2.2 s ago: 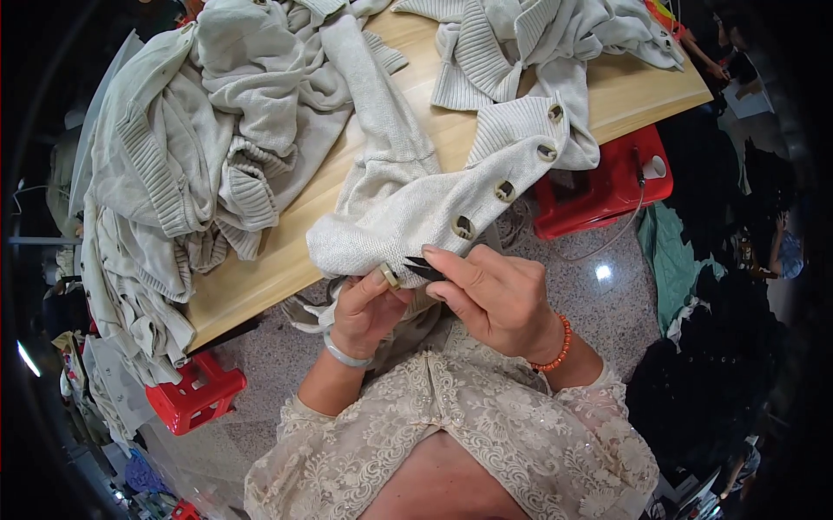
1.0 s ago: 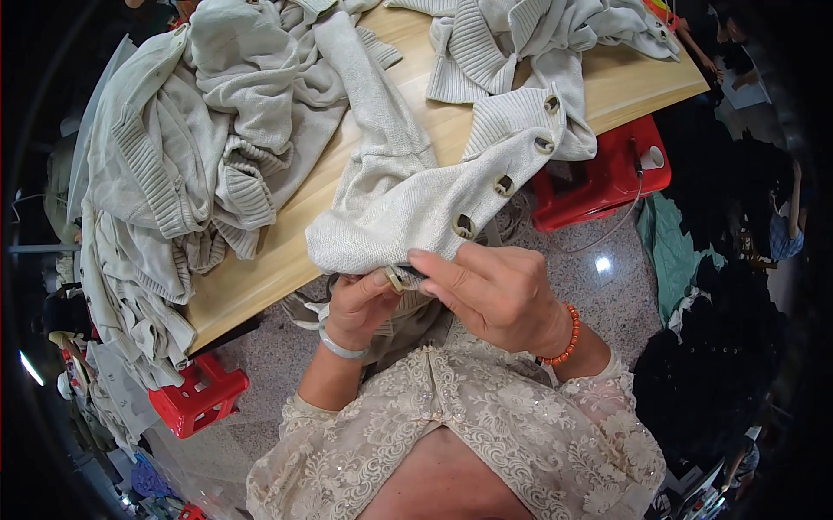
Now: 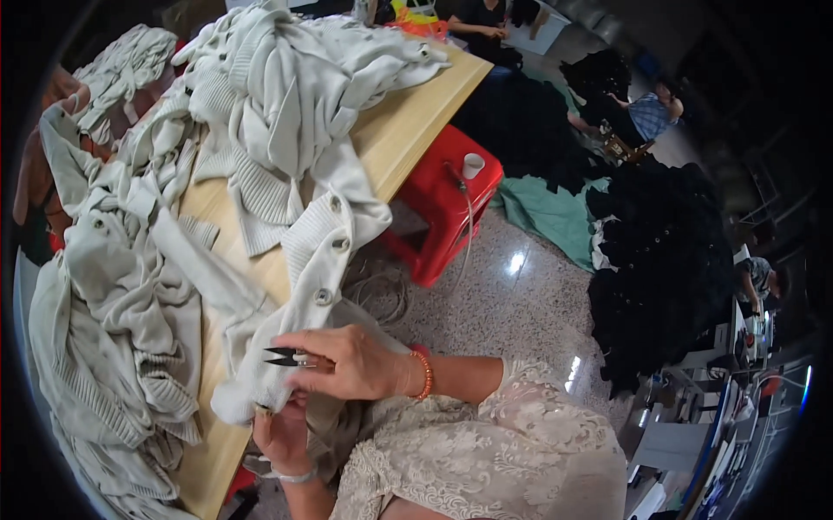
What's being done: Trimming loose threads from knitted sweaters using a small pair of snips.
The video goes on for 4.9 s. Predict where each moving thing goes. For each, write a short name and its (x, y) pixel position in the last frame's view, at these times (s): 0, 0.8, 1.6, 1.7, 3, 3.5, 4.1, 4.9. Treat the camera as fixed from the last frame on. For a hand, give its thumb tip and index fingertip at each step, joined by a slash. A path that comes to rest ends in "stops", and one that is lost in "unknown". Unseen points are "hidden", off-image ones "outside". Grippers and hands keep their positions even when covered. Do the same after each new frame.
small black thread snips: (293, 357) (308, 318) (323, 326) (325, 331) (309, 378) (304, 384) (308, 384) (313, 375)
light grey buttoned knit cardigan: (276, 331) (275, 344) (277, 326) (277, 327) (280, 349) (285, 348) stops
left hand: (260, 415)/(262, 369) (259, 410)/(251, 374) (268, 374)/(286, 341) (275, 369)/(287, 341) (280, 392)/(283, 362) (278, 393)/(276, 361) (281, 396)/(282, 364) (283, 395)/(283, 360)
right hand: (296, 376)/(277, 337) (313, 327)/(305, 323) (298, 333)/(307, 351) (301, 339)/(309, 354) (327, 387)/(298, 356) (327, 386)/(298, 365) (334, 385)/(302, 366) (328, 381)/(303, 355)

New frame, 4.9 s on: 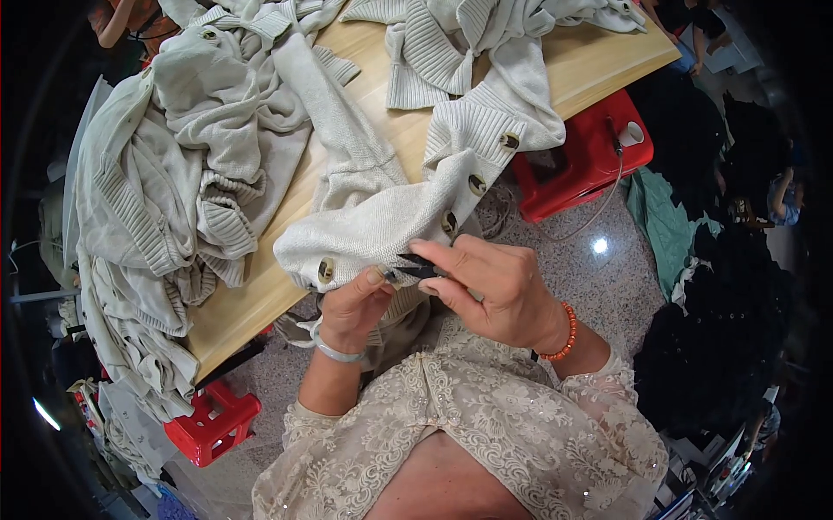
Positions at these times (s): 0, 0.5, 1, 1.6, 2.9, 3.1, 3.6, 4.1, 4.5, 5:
small black thread snips: (423, 268) (415, 239) (458, 190) (444, 224) (438, 221) (447, 209) (436, 254) (421, 265) stops
light grey buttoned knit cardigan: (393, 224) (385, 219) (379, 196) (396, 191) (389, 195) (376, 206) (390, 222) stops
left hand: (365, 274)/(380, 235) (356, 272)/(365, 222) (307, 277)/(328, 224) (359, 252)/(389, 224) (349, 259)/(358, 224) (362, 259)/(361, 225) (366, 259)/(387, 231) (373, 260)/(390, 235) (372, 261)/(390, 242) (380, 268)/(392, 241)
right hand: (435, 281)/(424, 241) (427, 256)/(424, 217) (424, 194)/(430, 203) (404, 230)/(425, 231) (404, 233)/(412, 228) (414, 221)/(420, 214) (449, 273)/(442, 226) (434, 281)/(425, 241) (438, 275)/(424, 242) (441, 276)/(429, 240)

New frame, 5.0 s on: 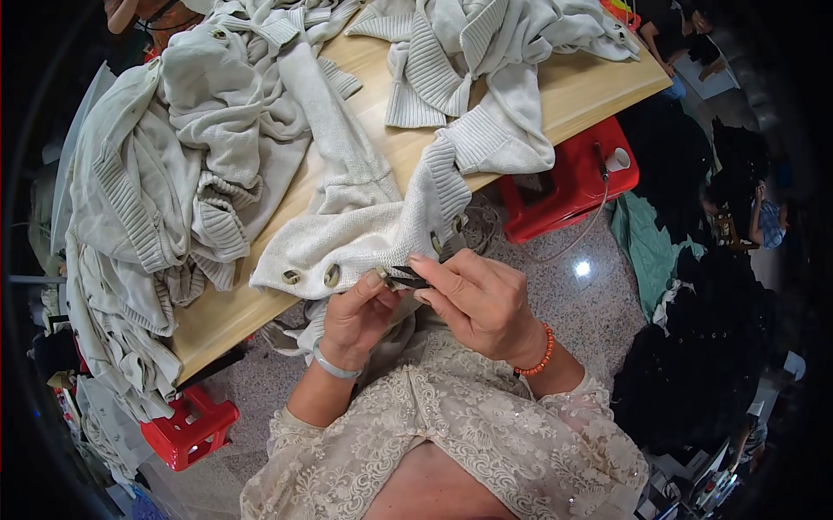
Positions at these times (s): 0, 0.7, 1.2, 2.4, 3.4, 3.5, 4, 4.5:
small black thread snips: (410, 277) (409, 278) (411, 280) (392, 284) (449, 304) (450, 266) (421, 301) (440, 264)
light grey buttoned knit cardigan: (384, 234) (382, 234) (382, 236) (361, 238) (367, 240) (368, 237) (373, 235) (367, 244)
left hand: (371, 281)/(383, 255) (365, 273)/(389, 259) (368, 276)/(392, 260) (349, 278)/(371, 266) (364, 269)/(383, 255) (363, 268)/(385, 247) (362, 274)/(377, 257) (345, 274)/(376, 241)
right hand: (430, 290)/(421, 256) (430, 293)/(419, 261) (433, 291)/(418, 262) (408, 280)/(401, 266) (430, 310)/(434, 324) (430, 273)/(425, 282) (413, 286)/(402, 270) (419, 284)/(423, 249)

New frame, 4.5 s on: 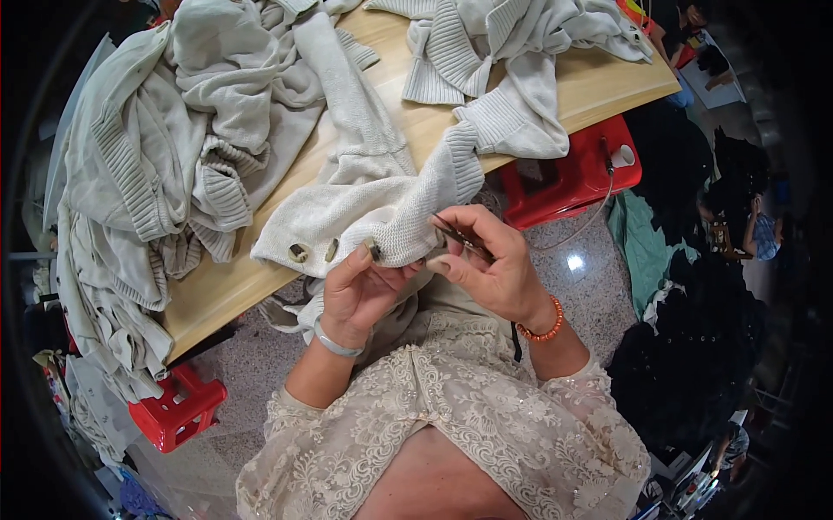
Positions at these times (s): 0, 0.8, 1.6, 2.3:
small black thread snips: (461, 239) (466, 213) (500, 202) (459, 208)
light grey buttoned knit cardigan: (384, 214) (394, 192) (382, 191) (382, 203)
left hand: (358, 246)/(390, 212) (323, 238)/(348, 199) (348, 218)/(384, 203) (356, 231)/(389, 203)
right hand: (437, 259)/(443, 222) (437, 216)/(440, 226) (454, 210)/(458, 197) (448, 222)/(455, 191)

